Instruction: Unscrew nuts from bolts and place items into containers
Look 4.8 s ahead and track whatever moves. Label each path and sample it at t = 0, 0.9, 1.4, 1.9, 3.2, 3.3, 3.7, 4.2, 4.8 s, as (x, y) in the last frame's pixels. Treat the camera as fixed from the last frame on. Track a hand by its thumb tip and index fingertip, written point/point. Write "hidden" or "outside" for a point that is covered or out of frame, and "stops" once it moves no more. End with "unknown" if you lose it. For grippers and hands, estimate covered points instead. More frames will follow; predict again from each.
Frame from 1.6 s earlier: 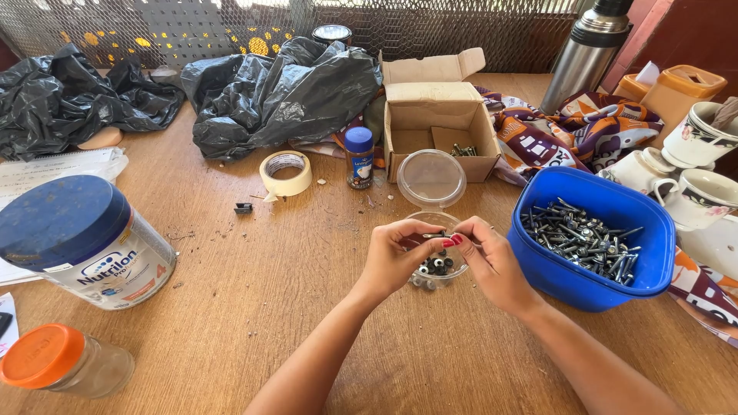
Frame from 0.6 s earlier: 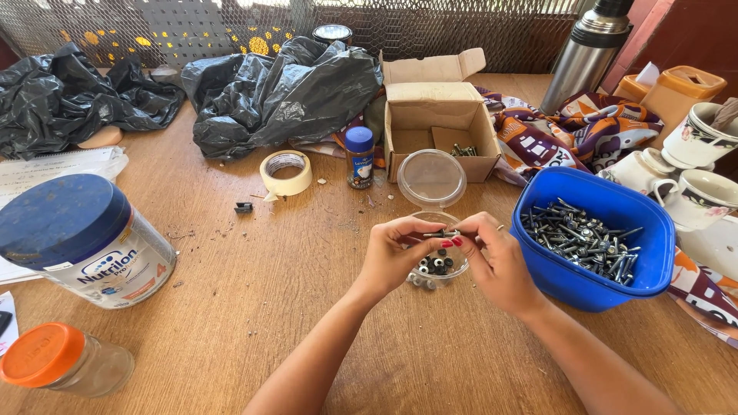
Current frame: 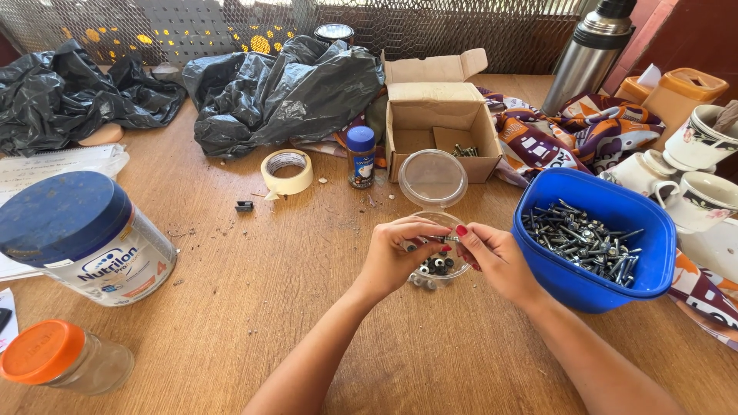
right hand: (460, 226)/(458, 257) (460, 224)/(450, 255) (455, 234)/(451, 228) (459, 237)/(451, 234) (466, 217)/(467, 256) (466, 217)/(465, 254) (458, 233)/(453, 231) (464, 216)/(467, 257) (455, 237)/(452, 221)

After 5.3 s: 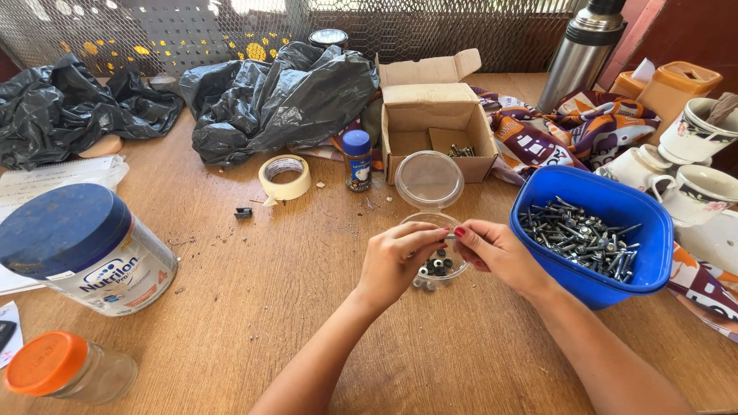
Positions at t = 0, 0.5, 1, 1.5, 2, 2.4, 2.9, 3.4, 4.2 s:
silver hex-head bolt: (451, 235) (449, 229) (452, 234) (448, 230) (455, 235) (449, 230) (451, 227) (460, 215) (460, 129)
left hand: (441, 242)/(447, 235) (441, 244)/(441, 227) (445, 242)/(450, 232) (447, 242)/(444, 224) (445, 242)/(449, 231) (444, 237)/(441, 221) (442, 233)/(438, 219) (436, 235)/(431, 220) (434, 252)/(437, 241)
right hand: (456, 224)/(455, 251) (463, 223)/(454, 242) (462, 219)/(463, 252) (459, 228)/(453, 223) (464, 216)/(462, 245) (457, 228)/(460, 221) (457, 229)/(454, 220) (475, 213)/(469, 210) (471, 137)/(469, 129)

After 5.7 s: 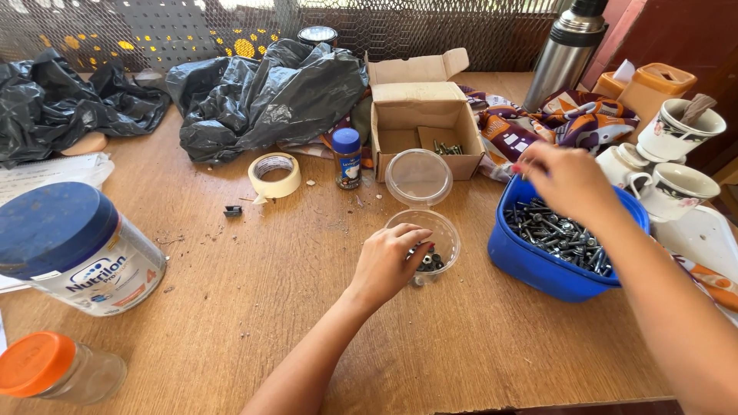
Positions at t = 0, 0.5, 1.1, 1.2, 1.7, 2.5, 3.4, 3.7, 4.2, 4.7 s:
silver hex-head bolt: hidden (457, 230) (426, 225) (426, 227) (419, 221) (439, 218) (446, 227) (443, 224) (448, 234) (443, 225)
small black rubber washer nut: hidden (457, 234) (435, 233) (430, 234) (424, 223) (448, 218) (449, 222) stops
left hand: (431, 245)/(430, 234) (442, 244)/(437, 226) (432, 231)/(433, 220) (429, 229)/(431, 223) (421, 220)/(419, 213) (426, 227)/(426, 216) (435, 232)/(434, 226) (431, 229)/(430, 223) (439, 239)/(439, 232) (433, 231)/(431, 224)
right hand: (517, 166)/(523, 171) (453, 218)/(453, 219) (477, 253)/(476, 248) (474, 271)/(473, 267) (476, 263)/(477, 256) (448, 228)/(445, 211) (454, 229)/(449, 228) (446, 236)/(447, 211) (455, 221)/(454, 253) (450, 234)/(449, 224)

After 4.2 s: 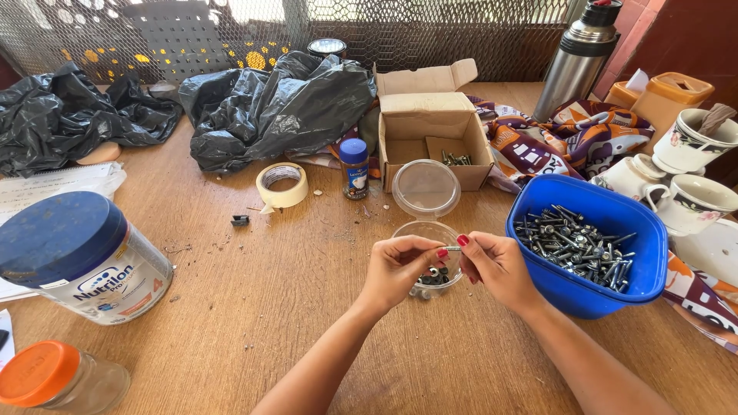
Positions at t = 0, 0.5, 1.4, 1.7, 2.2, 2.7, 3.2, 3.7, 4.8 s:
right hand: (460, 235)/(459, 268) (454, 248)/(454, 238) (458, 241)/(452, 245) (457, 239)/(451, 258) (460, 238)/(457, 265) (455, 251)/(456, 237) (458, 242)/(451, 255) (458, 242)/(454, 253) (446, 255)/(451, 233)

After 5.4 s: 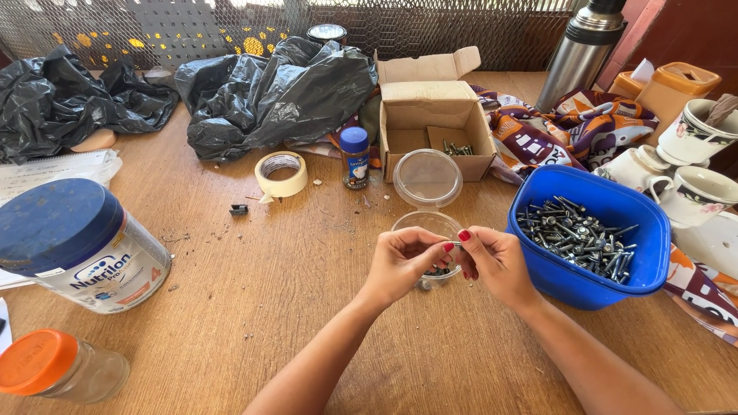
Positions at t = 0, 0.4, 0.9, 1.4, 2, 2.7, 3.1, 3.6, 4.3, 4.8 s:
silver hex-head bolt: (457, 243) (456, 235) (458, 249) (462, 241) (459, 238) (451, 235) (445, 244) (439, 239) stops
small black rubber washer nut: (455, 235) (455, 235) (460, 249) (458, 244) (456, 238) (452, 235) (444, 244) (439, 239) (439, 242) (442, 245)
left hand: (451, 247)/(450, 242) (443, 240)/(442, 236) (453, 253)/(451, 247) (447, 247)/(447, 241) (445, 243)/(444, 239) (451, 245)/(446, 228) (449, 254)/(449, 235) (447, 249)/(442, 230) (446, 251)/(442, 233) (448, 254)/(446, 237)
right hand: (459, 228)/(461, 264) (453, 241)/(453, 231) (464, 226)/(461, 267) (457, 240)/(450, 241) (448, 244)/(453, 230) (471, 224)/(466, 256) (461, 228)/(463, 264) (455, 241)/(455, 235) (455, 236)/(450, 246) (462, 222)/(461, 264)

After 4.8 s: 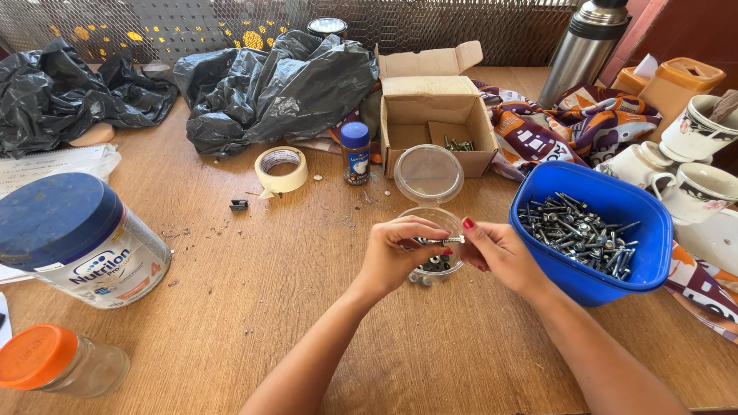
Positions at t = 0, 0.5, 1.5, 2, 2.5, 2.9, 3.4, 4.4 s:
small black rubber washer nut: (444, 241) (441, 238) (439, 235) (439, 234) (439, 232) (439, 231) stops
left hand: (450, 251)/(448, 233) (446, 245)/(448, 231) (445, 243)/(446, 227) (447, 243)/(450, 232) (445, 239)/(445, 223) (448, 244)/(449, 233) (444, 238)/(442, 222) (445, 235)/(440, 219)
right hand: (464, 218)/(463, 260) (458, 221)/(452, 246) (455, 231)/(451, 230) (463, 218)/(458, 260) (452, 236)/(453, 224) (467, 216)/(466, 257) (453, 236)/(456, 225) (460, 234)/(458, 224)

